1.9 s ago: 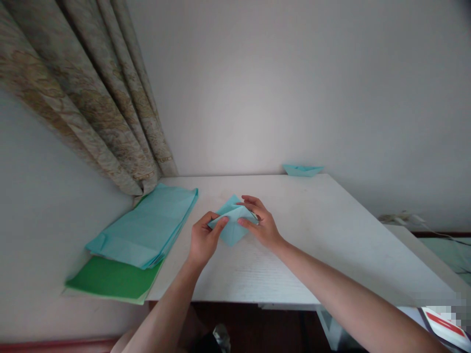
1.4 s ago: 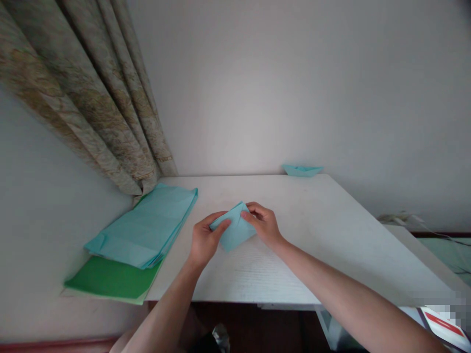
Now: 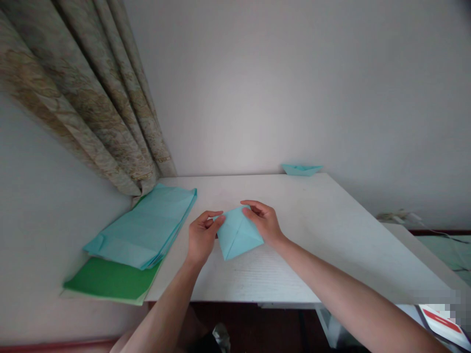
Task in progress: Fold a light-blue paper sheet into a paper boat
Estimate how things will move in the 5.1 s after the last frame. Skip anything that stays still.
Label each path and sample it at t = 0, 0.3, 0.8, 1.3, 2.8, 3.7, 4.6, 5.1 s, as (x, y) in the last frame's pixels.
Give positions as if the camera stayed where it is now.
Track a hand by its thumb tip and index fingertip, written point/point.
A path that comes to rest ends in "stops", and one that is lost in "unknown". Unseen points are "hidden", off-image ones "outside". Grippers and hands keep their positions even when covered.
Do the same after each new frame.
left hand: (227, 216)/(224, 216) (227, 216)/(223, 215) (223, 215)/(221, 212) (223, 216)/(222, 215) (230, 221)/(225, 223) (226, 234)/(220, 238) (236, 241)/(234, 238) (230, 227)/(230, 228)
right hand: (244, 210)/(241, 204) (242, 212)/(242, 210) (239, 218)/(242, 217) (240, 217)/(244, 219) (234, 226)/(239, 218) (242, 209)/(241, 222) (239, 215)/(240, 219) (236, 218)/(241, 220)

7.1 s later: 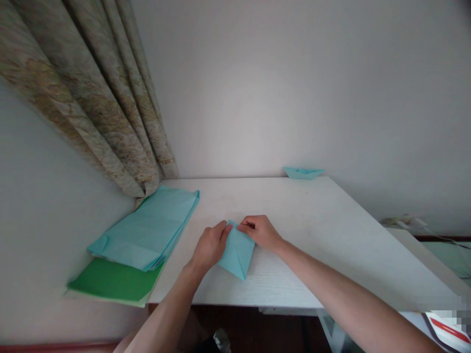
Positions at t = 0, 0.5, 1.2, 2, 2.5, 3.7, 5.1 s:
light-blue folded paper: (237, 251) (237, 237) (237, 224) (227, 212) (235, 217) (234, 225) (237, 242)
left hand: (229, 226)/(227, 237) (223, 219)/(223, 231) (222, 217)/(219, 226) (223, 215)/(224, 215) (228, 218)/(229, 218) (232, 220)/(235, 223) (241, 230)/(235, 242)
right hand: (237, 226)/(240, 233) (235, 233)/(232, 227) (247, 210)/(245, 211) (241, 220)/(243, 224) (246, 211)/(249, 215) (240, 219)/(238, 216) (247, 212)/(249, 221)

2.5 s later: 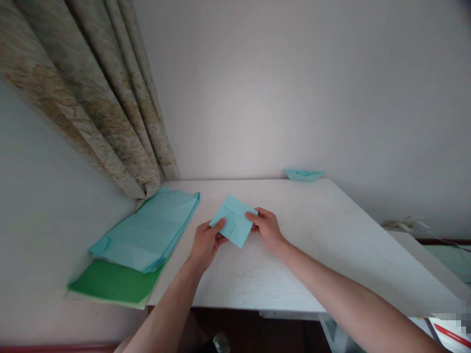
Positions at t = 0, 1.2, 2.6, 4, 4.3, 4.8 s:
light-blue folded paper: (235, 220) (234, 227) (237, 244) (232, 241) (231, 237) (227, 229)
left hand: (228, 220)/(229, 220) (232, 222)/(235, 225) (241, 233)/(235, 244) (230, 222)/(227, 239) (227, 222)/(224, 238) (221, 217)/(220, 234)
right hand: (246, 213)/(249, 218) (240, 221)/(238, 218) (247, 214)/(249, 223) (236, 227)/(243, 236) (231, 245)/(241, 249) (231, 257)/(239, 259)

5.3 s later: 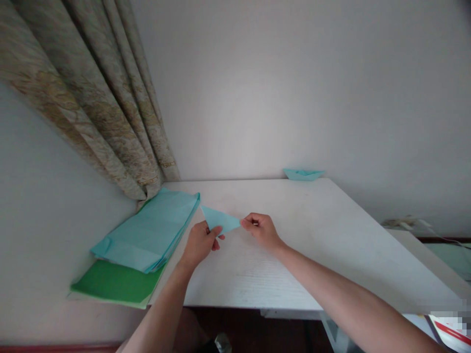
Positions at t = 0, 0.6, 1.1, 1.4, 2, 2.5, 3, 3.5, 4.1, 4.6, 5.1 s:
light-blue folded paper: (219, 221) (223, 226) (235, 235) (225, 224) (220, 219) (225, 224) (233, 238) (240, 258) (239, 258) (236, 257) (233, 259)
left hand: (222, 226)/(221, 236) (217, 227)/(216, 236) (229, 234)/(228, 245) (222, 225)/(223, 235) (219, 222)/(220, 232) (223, 227)/(222, 234) (231, 226)/(229, 244) (242, 242)/(235, 256) (241, 242)/(230, 256) (238, 242)/(227, 255) (238, 242)/(224, 256)
right hand: (240, 221)/(244, 228) (234, 233)/(236, 237) (235, 229)/(237, 235) (237, 225)/(239, 232) (242, 224)/(245, 234) (239, 224)/(239, 232) (237, 233)/(244, 240) (241, 237)/(253, 246) (251, 213)/(256, 239) (247, 220)/(241, 225) (247, 223)/(243, 226)

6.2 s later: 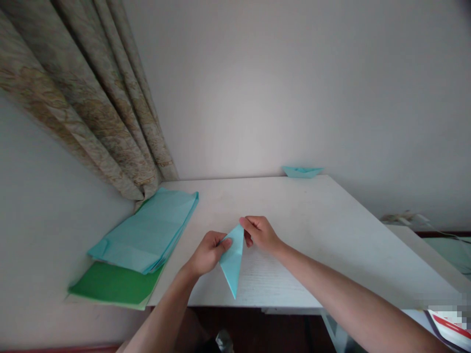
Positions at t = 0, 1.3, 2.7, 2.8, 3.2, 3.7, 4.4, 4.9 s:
light-blue folded paper: (233, 257) (229, 236) (233, 232) (233, 234) (235, 240) (233, 239) (228, 234) (230, 223)
left hand: (235, 241)/(228, 255) (223, 225)/(216, 241) (235, 226)/(235, 223) (235, 226)/(235, 225) (236, 229)/(235, 219) (234, 229)/(233, 217) (227, 225)/(229, 215) (221, 218)/(225, 212)
right hand: (240, 218)/(245, 237) (230, 240)/(242, 250) (233, 233)/(236, 237) (232, 233)/(236, 237) (232, 237)/(238, 240) (233, 238)/(238, 238) (236, 232)/(234, 223) (239, 220)/(235, 215)

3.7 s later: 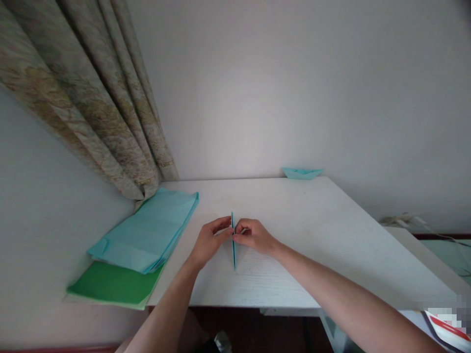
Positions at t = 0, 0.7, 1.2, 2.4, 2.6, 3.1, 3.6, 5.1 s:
light-blue folded paper: (233, 239) (229, 235) (230, 223) (232, 232) (234, 239) (241, 230) (244, 226) (227, 220)
left hand: (234, 229)/(234, 217) (228, 225)/(229, 216) (222, 218)/(225, 212) (232, 228)/(231, 216) (235, 232)/(235, 232) (242, 238)/(236, 238) (246, 237)/(242, 245) (230, 225)/(227, 242)
right hand: (233, 239)/(238, 238) (236, 232)/(234, 224) (240, 220)/(236, 215) (235, 228)/(236, 217) (234, 228)/(235, 231) (242, 216)/(245, 222) (245, 212)/(246, 217) (236, 224)/(238, 232)

